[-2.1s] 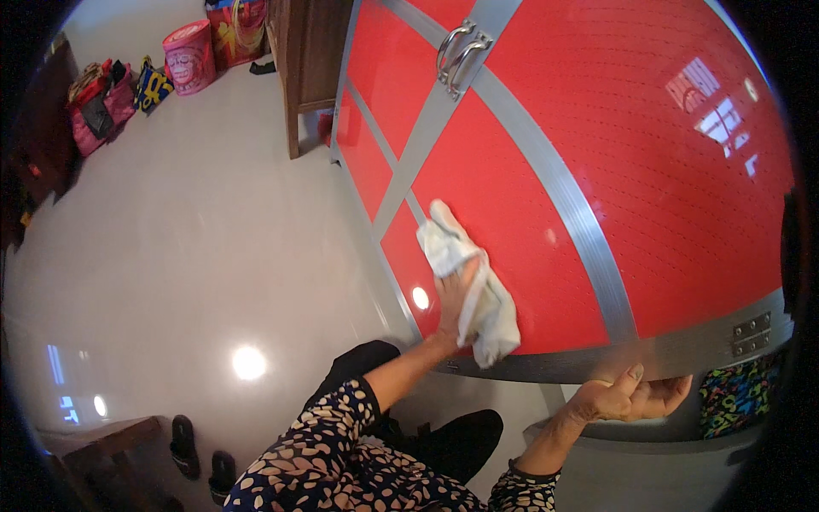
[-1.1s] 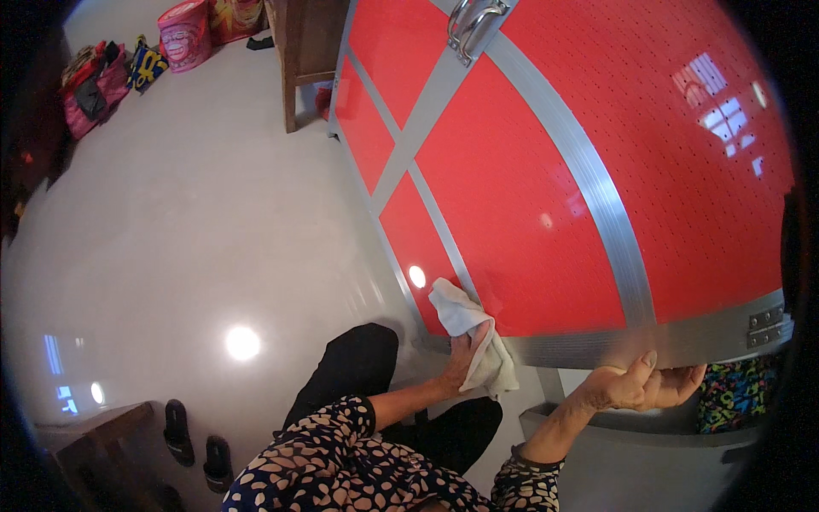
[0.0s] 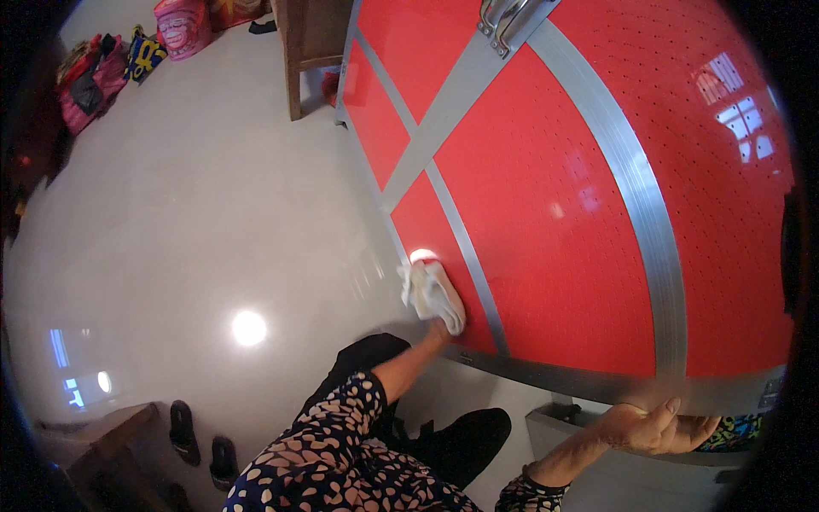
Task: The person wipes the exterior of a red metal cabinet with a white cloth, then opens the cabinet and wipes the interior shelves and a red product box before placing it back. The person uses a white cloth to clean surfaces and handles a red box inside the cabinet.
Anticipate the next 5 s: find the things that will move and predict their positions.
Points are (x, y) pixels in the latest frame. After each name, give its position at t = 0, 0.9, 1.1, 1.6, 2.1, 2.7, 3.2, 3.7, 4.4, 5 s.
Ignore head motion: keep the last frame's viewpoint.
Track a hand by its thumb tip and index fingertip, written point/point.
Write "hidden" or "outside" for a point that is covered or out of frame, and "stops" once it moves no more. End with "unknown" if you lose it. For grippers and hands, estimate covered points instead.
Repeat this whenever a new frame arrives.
white towel cloth: (433, 292) (399, 206) (390, 220) (423, 314) (436, 214) (599, 156) outside (744, 109) hidden hidden
left hand: (459, 302)/(435, 274) (428, 201)/(402, 177) (413, 214)/(389, 196) (435, 306)/(428, 310) (456, 216)/(449, 204) (607, 225)/(602, 178) (629, 1)/outside (732, 211)/(769, 148) unknown
right hand: (669, 394)/(712, 411) (682, 422)/(708, 413) (688, 431)/(708, 415) (683, 422)/(721, 429) (675, 415)/(721, 423) (663, 412)/(716, 424) (659, 407)/(712, 424) (671, 413)/(709, 418) (663, 417)/(700, 423) (670, 398)/(705, 409)

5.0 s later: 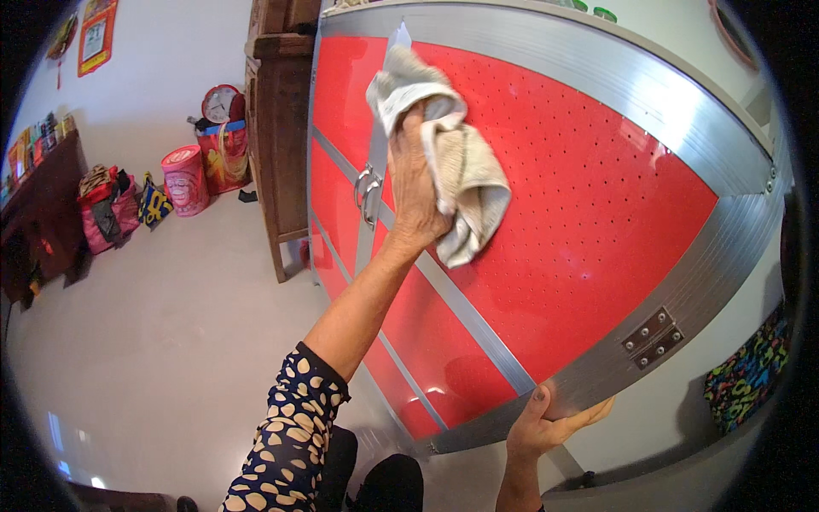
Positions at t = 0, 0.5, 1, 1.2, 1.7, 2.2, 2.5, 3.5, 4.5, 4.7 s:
white towel cloth: (442, 154) (446, 125) (382, 83) (364, 88) (431, 84) (348, 57) (333, 72) (347, 121) (382, 188) (365, 171)
left hand: (470, 166)/(439, 114) (480, 142)/(451, 87) (388, 80)/(382, 50) (369, 84)/(360, 60) (436, 121)/(443, 70) (360, 58)/(349, 33) (348, 62)/(326, 39) (361, 137)/(355, 110) (398, 229)/(391, 180) (382, 197)/(372, 159)
right hand: (543, 391)/(610, 387) (568, 402)/(615, 415) (595, 433)/(620, 433) (608, 452)/(622, 460) (619, 452)/(633, 448) (628, 451)/(637, 428) (622, 462)/(634, 445) (624, 456)/(638, 441) (627, 443)/(638, 428) (625, 445)/(639, 429)

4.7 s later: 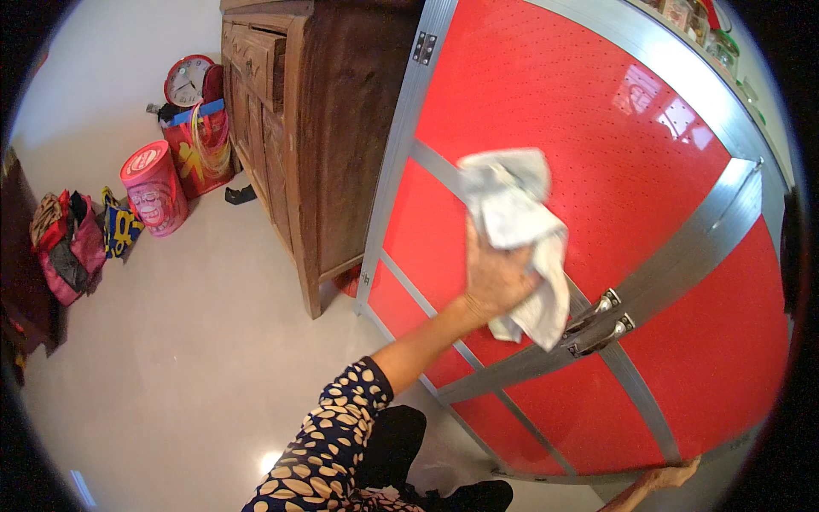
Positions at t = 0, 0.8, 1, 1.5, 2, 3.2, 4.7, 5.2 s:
white towel cloth: (518, 230) (414, 271) (464, 247) (501, 285) (429, 313) (384, 293) (466, 375) (429, 322)
left hand: (545, 272)/(535, 217) (444, 269)/(423, 246) (503, 267)/(484, 232) (531, 317)/(517, 277) (451, 330)/(439, 313) (403, 293)/(378, 279) (486, 382)/(466, 372) (446, 318)/(422, 307)
right hand: (696, 459)/(699, 445) (696, 454)/(699, 441) (691, 458)/(693, 446) (694, 461)/(697, 446) (699, 462)/(702, 448) (701, 458)/(706, 449) (683, 446)/(688, 445) (705, 448)/(712, 451)

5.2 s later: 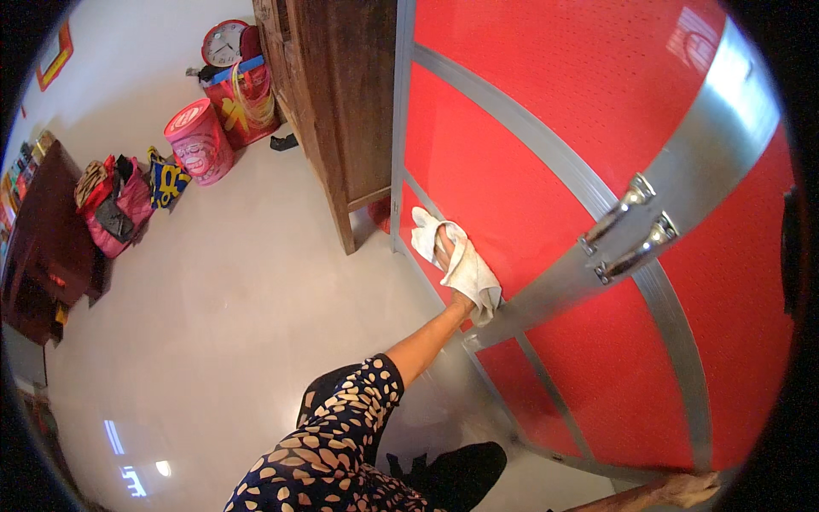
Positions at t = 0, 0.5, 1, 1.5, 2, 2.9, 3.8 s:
white towel cloth: (458, 264) (466, 281) (474, 298) (429, 255) (419, 269) (439, 275) (461, 328)

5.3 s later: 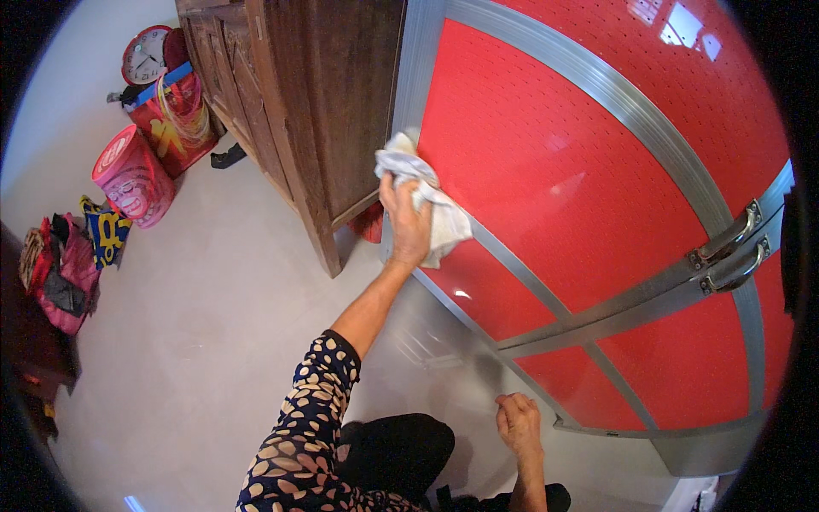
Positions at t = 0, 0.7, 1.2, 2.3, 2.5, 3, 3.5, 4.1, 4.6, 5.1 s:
white towel cloth: (425, 198) (444, 158) (500, 96) hidden hidden hidden hidden (687, 310) (679, 305) (653, 481)
red left-hinged cabinet door: (608, 96) (608, 96) (608, 96) (608, 96) (608, 96) (608, 96) (608, 96) (608, 96) (584, 87) (461, 25)
red right-hinged cabinet door: (723, 352) (723, 352) (723, 352) (723, 352) (723, 352) (723, 352) (723, 352) (723, 352) (740, 349) (746, 406)
left hand: (429, 199)/(418, 185) (448, 167)/(447, 150) (510, 139)/(515, 114) (699, 275)/(714, 217) (708, 239)/(712, 221) (715, 269)/(704, 226) (712, 260)/(701, 226) (703, 234)/(696, 215) (709, 262)/(707, 247) (508, 484)/(455, 432)
right hand: (506, 408)/(501, 402) (469, 395)/(465, 387) (537, 365)/(550, 347) unknown

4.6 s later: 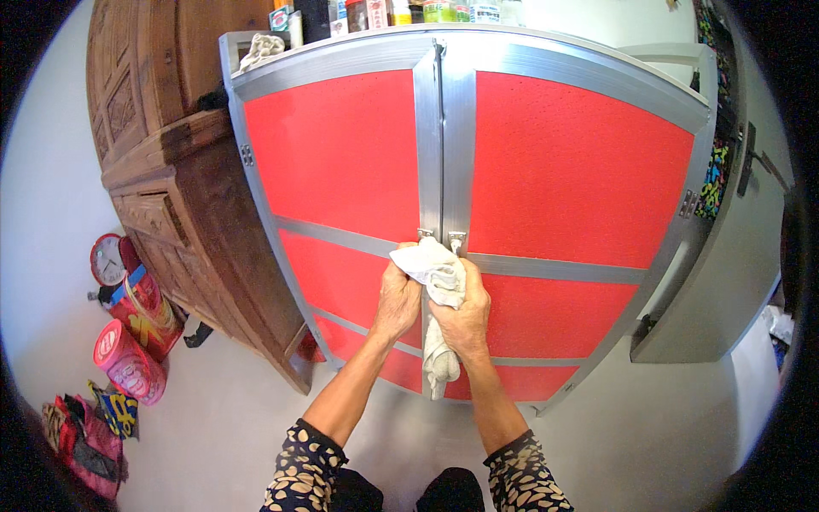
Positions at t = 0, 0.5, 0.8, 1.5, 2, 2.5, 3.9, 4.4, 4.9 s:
white towel cloth: (435, 288) (467, 375) (582, 495) hidden hidden hidden (520, 302) (527, 316) (526, 318)
red left-hinged cabinet door: (339, 230) (275, 251) (218, 277) (211, 260) (209, 256) (184, 253) stops
red right-hinged cabinet door: (563, 262) (569, 292) (665, 352) (710, 375) (709, 370) (707, 362) (693, 308) stops
crumpled off-white rag: (261, 50) (261, 50) (261, 50) (261, 50) (261, 50) (261, 50) (261, 50) (261, 50) (223, 71)
left hand: (429, 259)/(430, 253) (318, 367)/(288, 345) (198, 371)/(180, 339) (127, 324)/(129, 312) (128, 311)/(118, 308) (190, 301)/(164, 290) (464, 263)/(465, 222) (267, 62)/(258, 50) (221, 79)/(220, 70)
right hand: (428, 292)/(454, 259) (458, 380)/(485, 336) (598, 489)/(610, 450) unknown

